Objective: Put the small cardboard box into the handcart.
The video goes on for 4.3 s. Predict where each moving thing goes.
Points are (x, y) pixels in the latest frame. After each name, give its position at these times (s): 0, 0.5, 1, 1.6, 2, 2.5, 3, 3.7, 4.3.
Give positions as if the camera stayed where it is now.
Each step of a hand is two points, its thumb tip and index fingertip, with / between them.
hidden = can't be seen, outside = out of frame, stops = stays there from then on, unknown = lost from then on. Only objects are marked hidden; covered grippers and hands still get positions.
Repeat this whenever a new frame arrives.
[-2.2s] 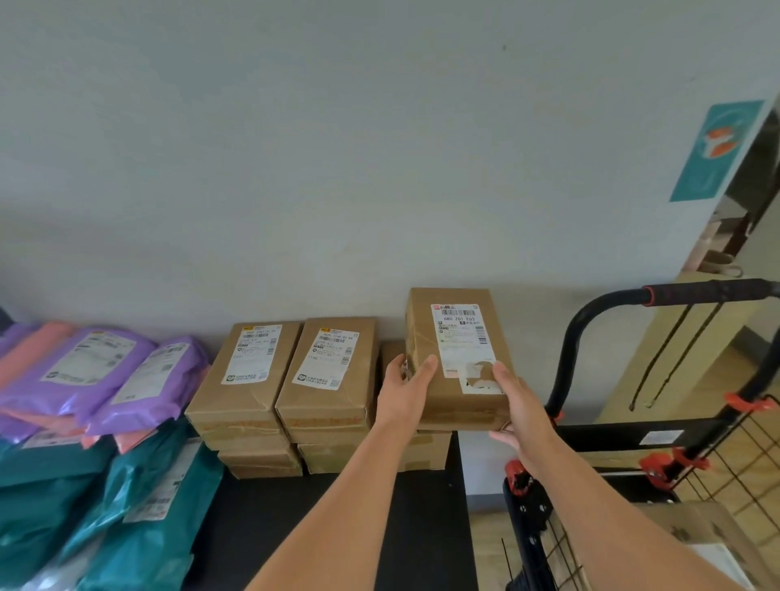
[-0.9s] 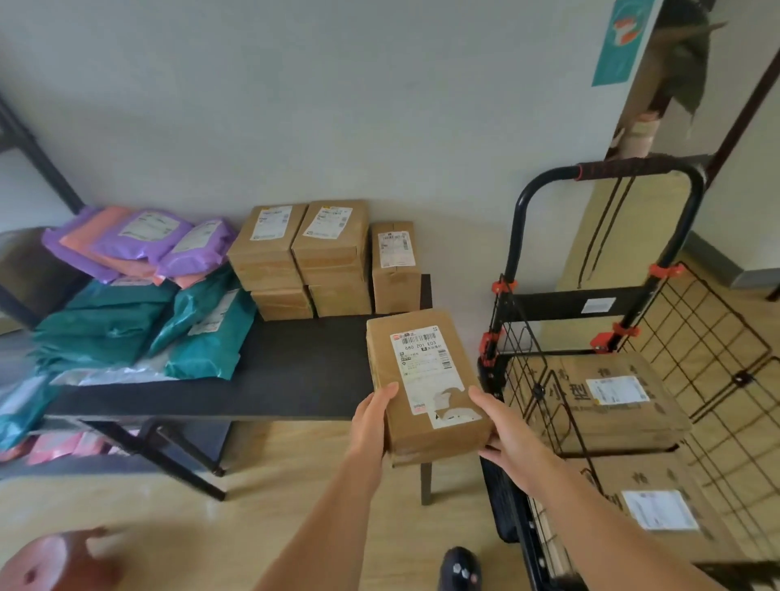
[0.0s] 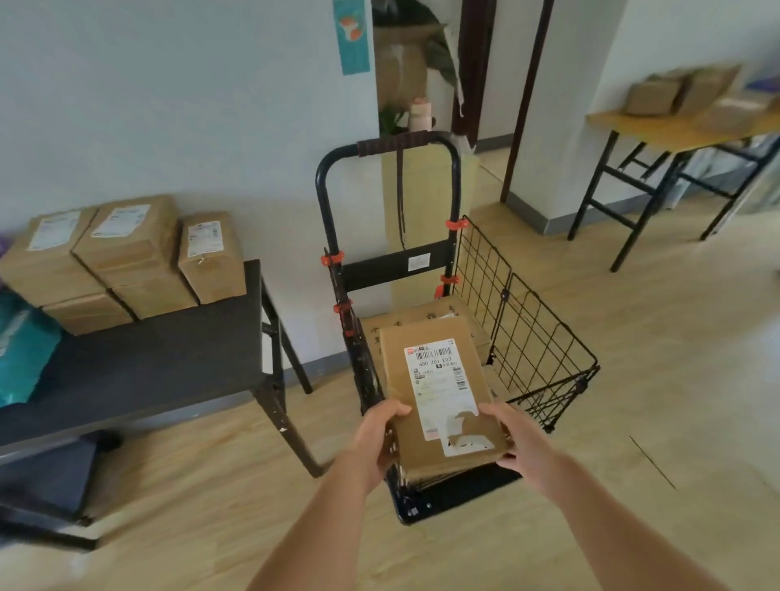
cardboard box with torn white label: (440, 397) (563, 355) (518, 317) (508, 382) (505, 389) (501, 385) (501, 379) (510, 376) (510, 376)
left hand: (411, 413)/(410, 409) (540, 373)/(531, 367) (509, 348)/(482, 322) (508, 386)/(491, 388) (505, 391)/(497, 392) (494, 386)/(490, 379) (489, 384)/(475, 390) (496, 379)/(480, 377) (448, 400)/(426, 387)
right hand: (475, 412)/(478, 411) (579, 349)/(589, 357) (533, 326)/(540, 310) (516, 377)/(520, 375) (508, 381)/(515, 379) (504, 381)/(515, 375) (501, 372)/(509, 360) (511, 360)/(505, 349) (467, 353)/(463, 354)

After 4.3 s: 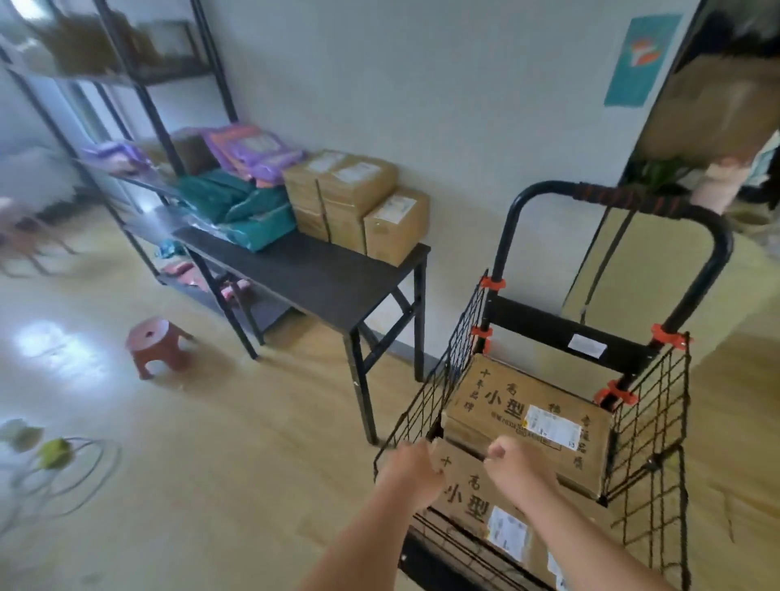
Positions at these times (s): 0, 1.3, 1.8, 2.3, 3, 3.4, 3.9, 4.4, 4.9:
cardboard box with yellow-marked label: (358, 186) (358, 186) (358, 186) (358, 186) (358, 186) (359, 185) (362, 188) (358, 182) (330, 182)
left hand: (432, 478)/(432, 449) (232, 362)/(241, 348) (253, 303)/(266, 290) (286, 243)/(297, 236) (321, 172)/(330, 160) (335, 175)/(346, 160) (342, 177)/(347, 162) (339, 147)/(336, 157) (309, 148)/(315, 169)
right hand: (490, 458)/(486, 456) (280, 343)/(278, 343) (305, 282)/(299, 282) (323, 242)/(322, 242) (354, 177)/(371, 177) (366, 186)/(371, 198) (367, 177)/(386, 200) (375, 161)/(373, 188) (350, 153)/(341, 176)

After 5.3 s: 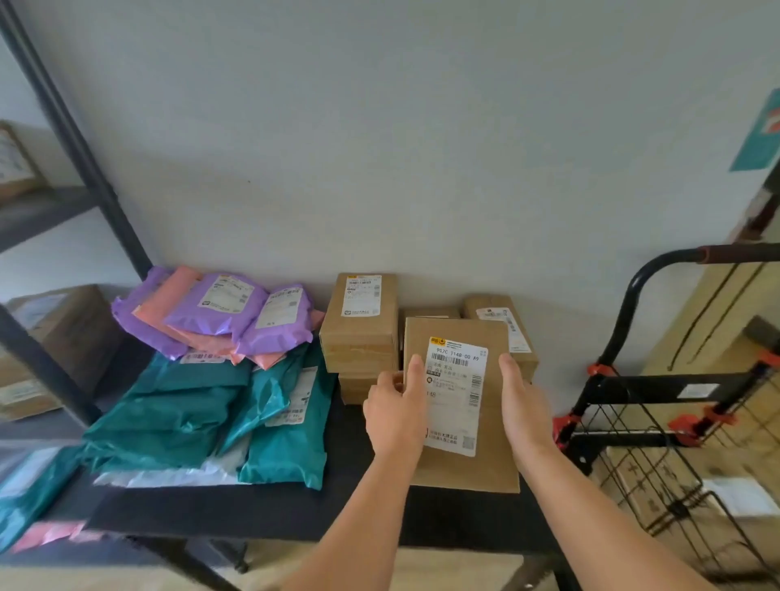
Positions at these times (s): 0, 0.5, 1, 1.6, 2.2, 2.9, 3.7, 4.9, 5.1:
cardboard box with yellow-marked label: (458, 402) (553, 507) outside outside outside outside outside outside outside
left hand: (418, 355)/(414, 376) (513, 468)/(491, 474) outside/(736, 584) outside outside outside outside outside outside
right hand: (505, 354)/(485, 387) (628, 480)/(605, 514) outside outside outside outside outside outside outside

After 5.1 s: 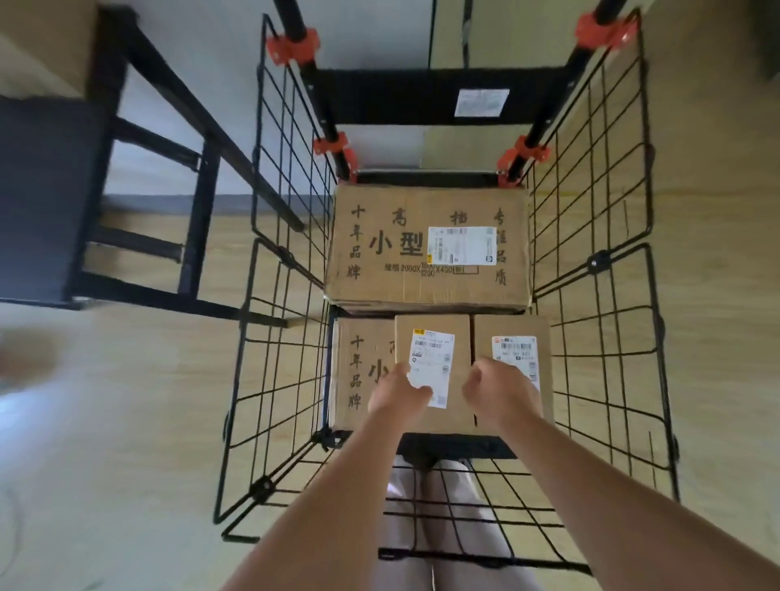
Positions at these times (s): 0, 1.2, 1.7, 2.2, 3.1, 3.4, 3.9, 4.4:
left hand: (422, 387)/(407, 361) (145, 498)/(152, 444) outside outside outside outside outside outside
right hand: (473, 373)/(473, 384) (232, 448)/(242, 461) outside outside outside outside outside outside

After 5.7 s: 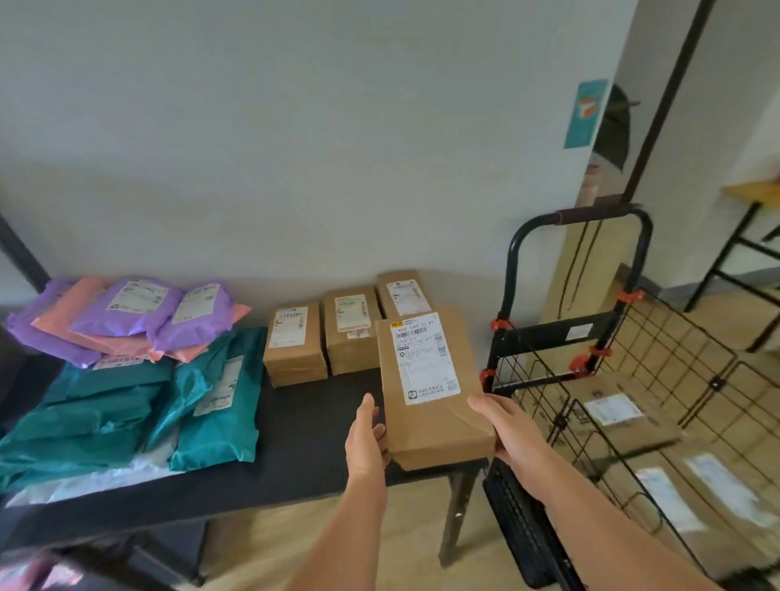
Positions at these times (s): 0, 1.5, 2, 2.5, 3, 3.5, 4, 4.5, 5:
cardboard box with yellow-marked label: (433, 388) (723, 419) (675, 456) (629, 504) (624, 524) (619, 523) (620, 519) (625, 525) (625, 525)
left hand: (373, 396)/(382, 407) (694, 399)/(687, 415) (653, 448)/(642, 457) (614, 509)/(607, 517) (619, 533)/(602, 535) (620, 530)/(620, 525) (635, 537)/(610, 521) (658, 512)/(634, 496) (632, 449)/(628, 442)
right hand: (463, 400)/(472, 398) outside/(778, 437) (734, 475)/(708, 453) (676, 504)/(657, 488) (658, 519)/(653, 515) (653, 522)/(644, 522) (651, 521)/(637, 523) (675, 484)/(671, 489) (663, 438)/(654, 442)

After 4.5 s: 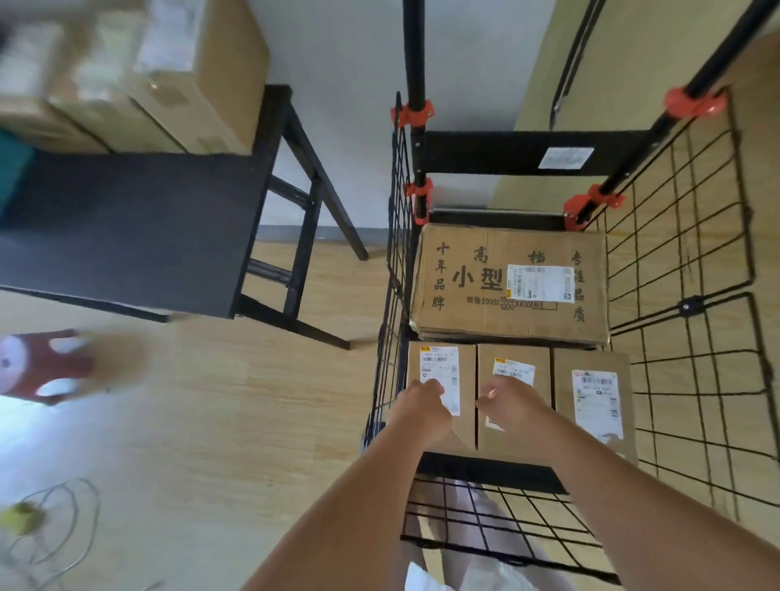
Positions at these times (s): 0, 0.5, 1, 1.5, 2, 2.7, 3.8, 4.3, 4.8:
small cardboard box with white label: (34, 85) (34, 85) (34, 85) (34, 85) (34, 85) (34, 85) (19, 78) outside outside
left hand: (439, 414)/(439, 386) (380, 364)/(396, 350) (154, 440)/(171, 401) (11, 459)/(39, 422) outside outside (13, 94)/(25, 100) outside outside
right hand: (481, 398)/(482, 397) (452, 362)/(447, 359) (235, 403)/(236, 408) (72, 421)/(70, 426) (34, 290)/(49, 285) outside outside/(25, 31) outside outside

